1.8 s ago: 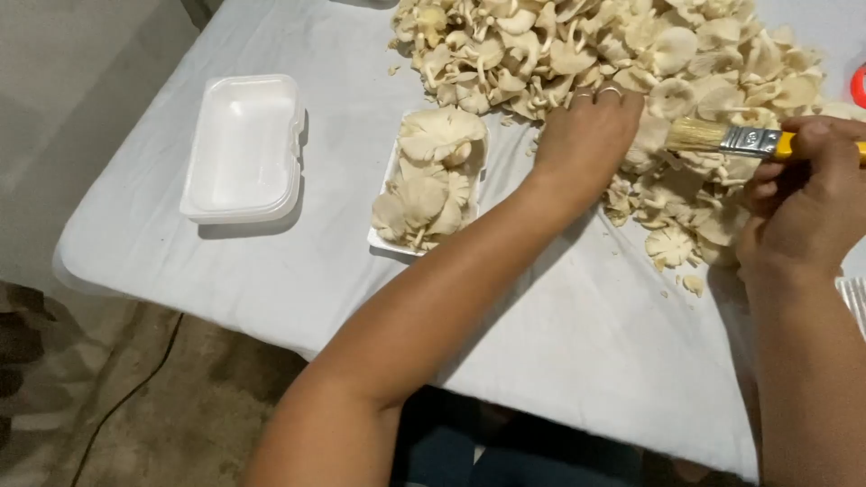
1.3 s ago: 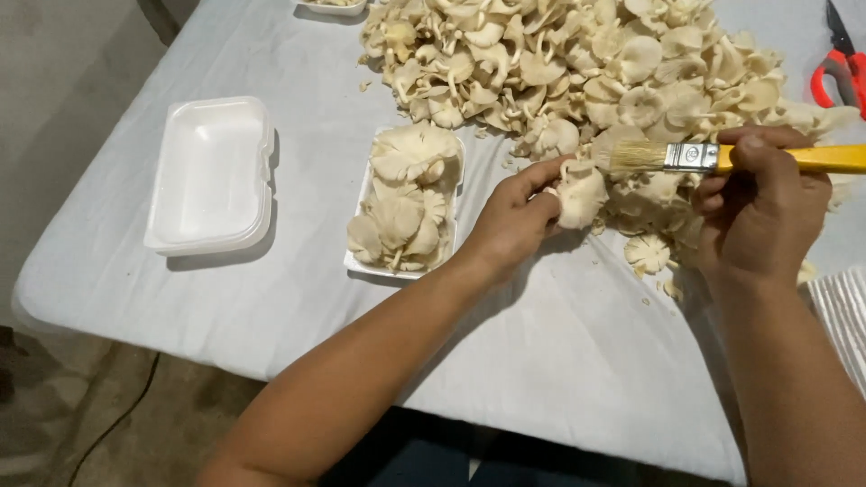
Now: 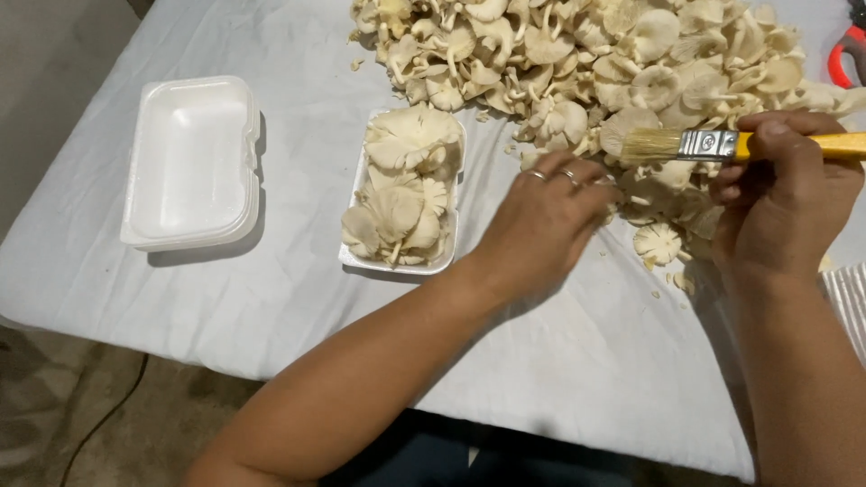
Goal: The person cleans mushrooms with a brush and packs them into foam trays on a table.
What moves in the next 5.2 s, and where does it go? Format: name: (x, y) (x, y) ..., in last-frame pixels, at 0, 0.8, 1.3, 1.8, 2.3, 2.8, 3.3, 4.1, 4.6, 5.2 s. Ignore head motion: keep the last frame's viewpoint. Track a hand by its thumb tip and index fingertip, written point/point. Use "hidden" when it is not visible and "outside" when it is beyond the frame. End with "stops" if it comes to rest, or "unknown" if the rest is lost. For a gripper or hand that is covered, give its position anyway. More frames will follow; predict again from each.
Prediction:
yellow-handled paintbrush: (737, 146) (735, 145) (729, 149) (732, 149) (738, 147) (743, 147) (741, 149) (695, 164) (747, 145) (741, 143)
round oyster mushroom cap: (577, 213) (560, 227) (548, 236) stops
small oyster mushroom cluster: hidden (613, 196) (585, 169) (584, 172) (591, 170) (591, 177) (589, 186) (583, 179) (599, 202) (588, 230)
left hand: (603, 219)/(617, 204) (601, 177)/(604, 186) (566, 144)/(568, 148) (581, 163)/(566, 167) (587, 175)/(581, 154) (590, 184)/(591, 142) (581, 192)/(587, 157) (579, 189)/(590, 151) (599, 214)/(616, 198) (586, 240)/(602, 235)
right hand: (764, 133)/(776, 143) (763, 135)/(758, 139) (755, 137)/(751, 138) (759, 139)/(747, 139) (766, 139)/(758, 138) (771, 136)/(760, 138) (768, 139)/(755, 141) (713, 150)/(707, 145) (779, 135)/(779, 136) (770, 138)/(762, 135)

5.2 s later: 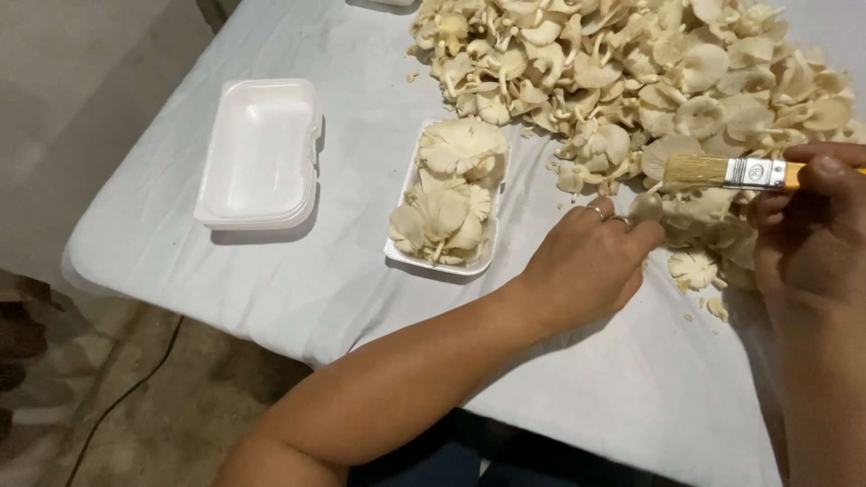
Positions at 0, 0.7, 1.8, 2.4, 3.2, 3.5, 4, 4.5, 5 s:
small oyster mushroom cluster: (624, 247) (610, 275) stops
left hand: (622, 256)/(638, 252) (411, 155)/(415, 159) (411, 137)/(420, 115) (451, 175)/(449, 149) (351, 140)/(355, 130) (2, 170)/(43, 186) (22, 238)/(73, 288) (448, 185)/(475, 144) (461, 165)/(467, 168)

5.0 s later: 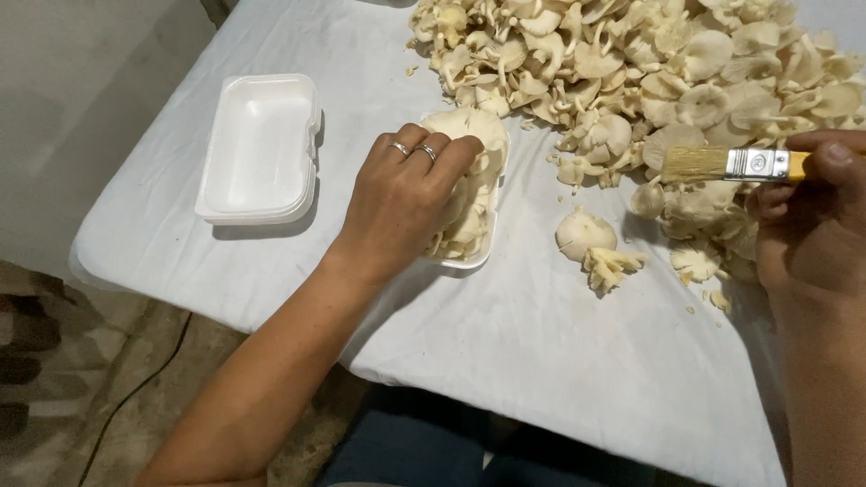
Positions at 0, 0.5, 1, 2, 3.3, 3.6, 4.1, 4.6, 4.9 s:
small oyster mushroom cluster: (612, 268) (612, 268) (595, 267) (415, 157) (417, 172) hidden hidden hidden hidden
left hand: (459, 156)/(464, 159) (587, 258)/(576, 265) (569, 287)/(615, 266) (423, 156)/(417, 153) (441, 168)/(431, 161) (449, 208)/(438, 164) (461, 158)/(452, 125) (452, 95)/(464, 103) (430, 137)/(454, 107)

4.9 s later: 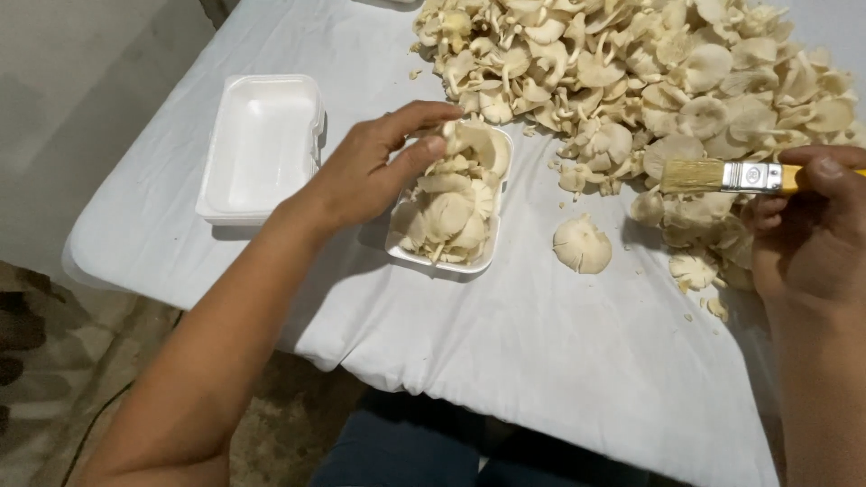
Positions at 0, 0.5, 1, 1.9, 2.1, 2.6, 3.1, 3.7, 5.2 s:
yellow-handled paintbrush: (782, 179) (780, 178) (782, 176) (788, 177) (787, 178) (781, 181) (712, 207) (763, 185) (734, 202)
round oyster mushroom cap: (580, 245) (580, 245) (580, 245) (580, 245) (580, 245) (608, 207) (613, 212) (616, 192) (595, 175)
left hand: (440, 141)/(462, 112) (455, 158)/(467, 134) (456, 150)/(473, 145) (496, 156)/(485, 110) (601, 249)/(632, 216) (606, 241)/(628, 179) (615, 244)/(644, 182) (612, 227)/(634, 162) (577, 155)/(605, 138)
right hand: (814, 170)/(801, 169) (811, 169)/(798, 168) (815, 171)/(807, 169) (817, 168)/(816, 173) (819, 167)/(814, 174) (813, 171)/(805, 174) (724, 200)/(721, 193) (787, 176)/(787, 171) (763, 201)/(747, 181)

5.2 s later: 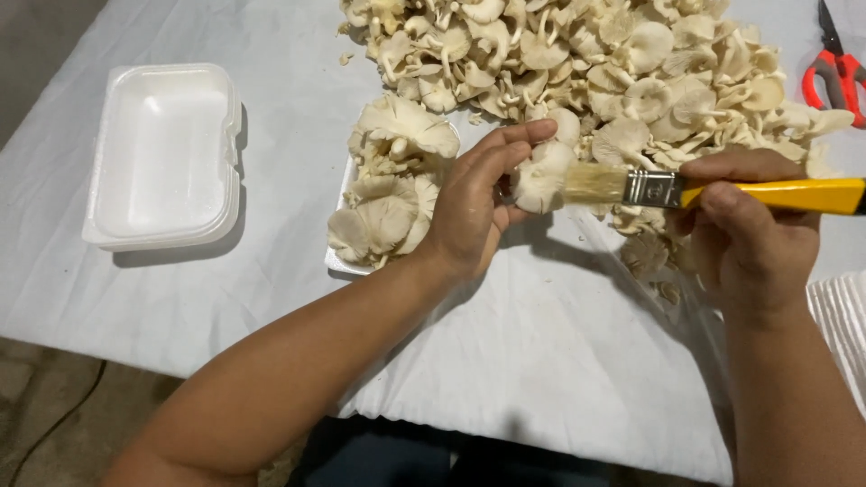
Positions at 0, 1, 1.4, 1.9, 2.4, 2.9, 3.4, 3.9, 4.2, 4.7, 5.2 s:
yellow-handled paintbrush: (682, 191) (672, 190) (682, 189) (649, 206) (747, 159) (726, 166) (722, 166) (724, 167) (722, 166) (731, 167) (746, 162)
round oyster mushroom cap: (543, 177) (542, 192) (547, 197) (556, 198) (495, 151) (406, 82) (364, 120) (389, 135) (396, 146) stops
left hand: (523, 149)/(551, 128) (527, 150)/(564, 139) (527, 148)/(569, 144) (529, 144)/(577, 152) (563, 225)/(618, 199) (407, 78)/(413, 65) (352, 130)/(343, 120) (366, 150)/(357, 152) (380, 128)/(399, 72) (447, 178)/(444, 163) (433, 154)/(435, 134)
right hand: (710, 189)/(693, 168) (704, 197)/(684, 170) (707, 194)/(691, 170) (672, 206)/(659, 188) (773, 155)/(757, 149) (754, 160)/(739, 151) (748, 161)/(733, 153) (751, 158)/(738, 155) (746, 155)/(735, 156) (758, 157)/(747, 153) (775, 154)/(761, 151)

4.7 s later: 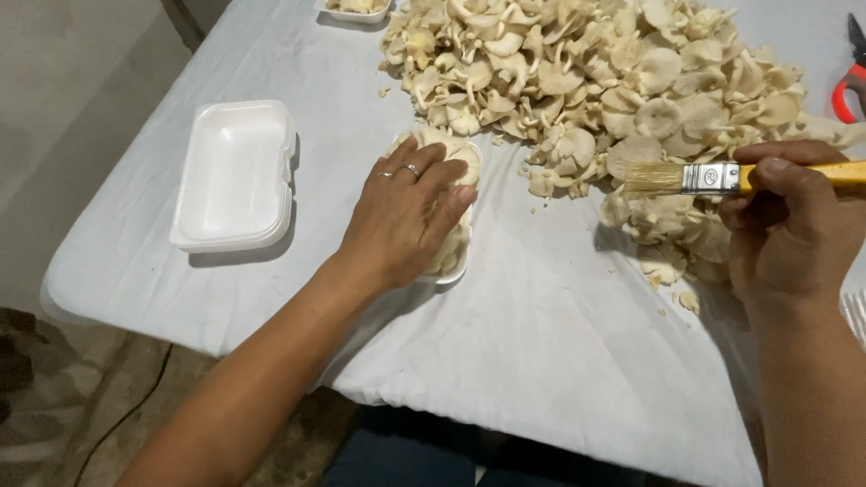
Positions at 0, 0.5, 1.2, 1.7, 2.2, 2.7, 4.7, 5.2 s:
yellow-handled paintbrush: (740, 179) (754, 173) (756, 170) (752, 170) (743, 173) (742, 175) (774, 192) hidden
foam tray filled with mushrooms: (444, 216) (444, 216) (444, 216) (419, 216) (420, 214) (406, 222) outside outside
round oyster mushroom cap: (415, 159) (415, 159) (415, 159) (406, 174) (412, 174) (398, 180) hidden hidden
large fan-shaped oyster mushroom: (457, 152) (457, 152) (457, 152) (449, 153) (447, 149) (433, 157) outside outside
left hand: (465, 190)/(465, 178) (450, 168)/(457, 154) (294, 191)/(230, 128) (367, 269)/(369, 237) (367, 257)/(375, 234) (343, 258)/(354, 241) outside outside/(252, 10)
right hand: (765, 168)/(755, 165) (781, 165)/(768, 163) (782, 162)/(783, 166) (777, 161)/(779, 170) (766, 159)/(768, 168) (767, 160)/(763, 165) (794, 183)/(781, 181) unknown

